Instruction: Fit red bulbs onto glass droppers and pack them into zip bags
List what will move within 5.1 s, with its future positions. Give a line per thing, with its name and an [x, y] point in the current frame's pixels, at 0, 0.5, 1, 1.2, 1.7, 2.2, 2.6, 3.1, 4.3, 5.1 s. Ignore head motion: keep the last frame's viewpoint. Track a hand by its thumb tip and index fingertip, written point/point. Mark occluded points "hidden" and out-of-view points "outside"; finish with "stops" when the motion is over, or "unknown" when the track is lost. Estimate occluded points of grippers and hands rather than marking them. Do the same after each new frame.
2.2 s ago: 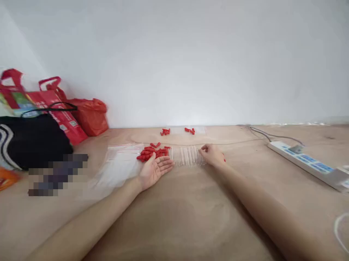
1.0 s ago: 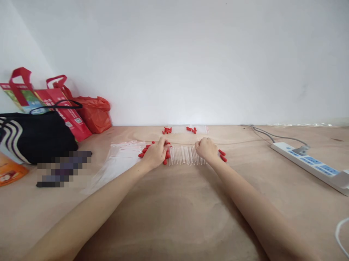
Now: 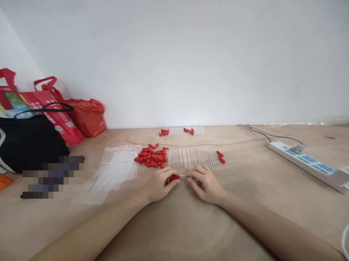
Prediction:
red rubber bulb: [174, 177] [175, 176] [176, 181] [176, 181] [177, 182] [176, 179] [172, 175] [173, 179] [208, 145] [210, 148]
glass dropper tube: [187, 176] [185, 177] [184, 181] [184, 181] [184, 181] [185, 179] [184, 175] [184, 179] [213, 154] [213, 157]
left hand: [179, 181]/[179, 180] [177, 177]/[178, 179] [178, 181]/[179, 185] [179, 182]/[180, 186] [179, 183]/[179, 186] [179, 180]/[179, 181] [177, 176]/[177, 176] [178, 181]/[178, 182] [172, 175]/[174, 165] [171, 172]/[172, 172]
right hand: [190, 181]/[184, 178] [188, 181]/[181, 177] [186, 183]/[181, 180] [186, 183]/[180, 181] [186, 182]/[183, 185] [186, 181]/[184, 180] [191, 177]/[189, 175] [191, 178]/[191, 181] [215, 155]/[215, 160] [220, 152]/[224, 157]

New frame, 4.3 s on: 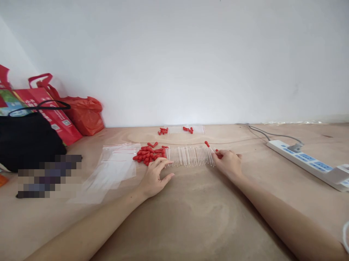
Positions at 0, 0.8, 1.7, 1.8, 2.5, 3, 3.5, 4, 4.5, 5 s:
red rubber bulb: [219, 153] [219, 153] [193, 171] [192, 172] [195, 168] [192, 168] [192, 170] [189, 173] stops
left hand: [171, 173]/[173, 164] [170, 171]/[171, 171] [181, 152]/[175, 152] [181, 152]/[174, 151] [172, 168]/[173, 170] [173, 169]/[177, 170] [175, 172]/[181, 170] [176, 173]/[182, 173] [177, 175]/[183, 176] [178, 176]/[184, 177]
right hand: [214, 153]/[214, 158] [219, 151]/[223, 155] [193, 174]/[194, 172] [193, 174]/[193, 171] [197, 170]/[191, 169] [193, 172]/[188, 170] [190, 173]/[186, 171] [189, 174]/[185, 174] [187, 178]/[185, 176] [186, 179]/[185, 177]

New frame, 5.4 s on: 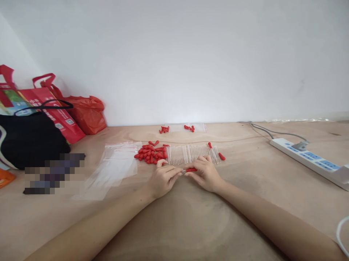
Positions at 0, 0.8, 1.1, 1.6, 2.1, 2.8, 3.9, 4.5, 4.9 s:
red rubber bulb: [191, 170] [194, 160] [216, 133] [213, 145] stops
glass dropper tube: [183, 171] [183, 167] [217, 146] [217, 154] stops
red rubber bulb: [222, 156] [222, 156] [222, 156] [222, 156] [222, 158] [197, 171] [198, 166] [190, 170] [190, 171]
glass dropper tube: hidden hidden hidden hidden hidden hidden [177, 152] [180, 169] [182, 171]
left hand: [180, 172]/[184, 172] [179, 173]/[178, 169] [176, 166]/[174, 163] [176, 164]/[172, 160] [174, 160]/[168, 157] [172, 148]/[168, 148] [176, 152]/[175, 153] [174, 170]/[178, 170] [174, 172]/[180, 171]
right hand: [187, 174]/[186, 168] [183, 168]/[184, 167] [212, 143]/[212, 141] [216, 148]/[216, 150] [220, 154]/[222, 160] [191, 172]/[195, 171] [196, 166]/[196, 168] [190, 172]/[185, 170] [189, 175]/[185, 172]

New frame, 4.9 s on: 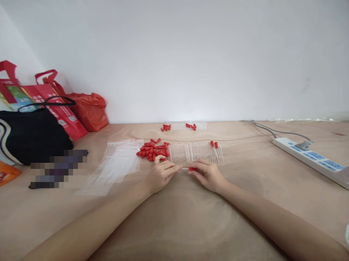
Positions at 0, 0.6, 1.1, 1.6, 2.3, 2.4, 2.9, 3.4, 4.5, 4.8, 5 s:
red rubber bulb: [193, 169] [193, 172] [193, 174] [194, 170] [233, 134] [230, 139] [221, 144] stops
glass dropper tube: [184, 168] [185, 171] [185, 173] [185, 172] [226, 146] [230, 153] [224, 153] [226, 155] stops
left hand: [176, 169]/[183, 169] [178, 171]/[183, 172] [179, 174]/[185, 174] [181, 172]/[185, 170] [179, 169]/[179, 160] [179, 169]/[179, 162] [178, 168]/[178, 165] [178, 169]/[178, 167] [168, 145]/[164, 147] [167, 144]/[164, 146] [172, 152]/[170, 152]
right hand: [191, 172]/[187, 169] [191, 174]/[188, 174] [189, 177]/[189, 176] [189, 174]/[189, 167] [227, 137]/[227, 139] [225, 143]/[226, 145] [220, 147]/[225, 145] [220, 151]/[225, 159] [227, 145]/[226, 150] unknown

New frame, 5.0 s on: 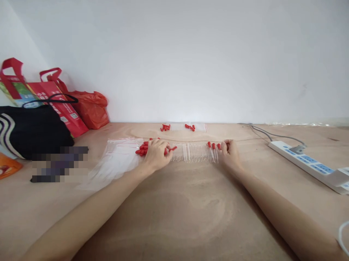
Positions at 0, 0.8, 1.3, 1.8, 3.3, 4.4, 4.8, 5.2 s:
red rubber bulb: [173, 149] [174, 166] [175, 168] [175, 172] [225, 145] [219, 147] stops
glass dropper tube: [226, 147] [184, 167] [183, 169] [183, 172] [222, 151] [224, 155] stops
glass dropper tube: hidden hidden hidden hidden hidden hidden [204, 155] [188, 160]
left hand: [170, 151]/[168, 152] [176, 168]/[176, 170] [177, 169]/[177, 172] [178, 173]/[178, 175] [173, 169]/[175, 163] [172, 167]/[170, 166] [159, 148]/[162, 149] [163, 147]/[164, 151]
right hand: [222, 145]/[221, 145] [191, 169]/[188, 169] [190, 171]/[187, 171] [190, 173]/[186, 174] [221, 149]/[223, 147] [218, 154]/[220, 159] [203, 156]/[203, 158] [195, 166]/[190, 162]

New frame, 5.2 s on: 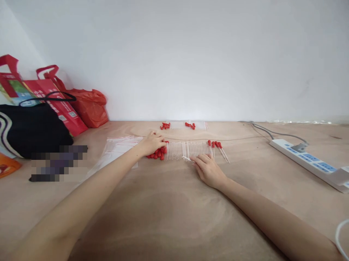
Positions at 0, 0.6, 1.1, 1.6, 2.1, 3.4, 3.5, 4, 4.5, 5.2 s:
red rubber bulb: hidden [172, 163] [173, 165] [173, 168] [174, 170] [177, 165] [193, 145] [219, 145] [212, 141] [216, 139]
glass dropper tube: [188, 159] [185, 162] [183, 165] [181, 168] [181, 171] [187, 165] [202, 152] [218, 152] [219, 150] [220, 148]
left hand: [163, 146]/[163, 150] [171, 164]/[175, 164] [174, 167]/[175, 167] [175, 168]/[176, 171] [176, 171]/[177, 173] [173, 167]/[176, 162] [169, 165]/[173, 158] [169, 166]/[172, 162] [169, 166]/[171, 165] [169, 167]/[171, 166]
right hand: [195, 165]/[190, 161] [195, 166]/[189, 165] [190, 168]/[187, 168] [188, 169]/[184, 170] [188, 172]/[186, 174] [194, 165]/[190, 165] [204, 157]/[201, 154] [217, 149]/[218, 151] [211, 150]/[214, 154] [218, 146]/[221, 154]

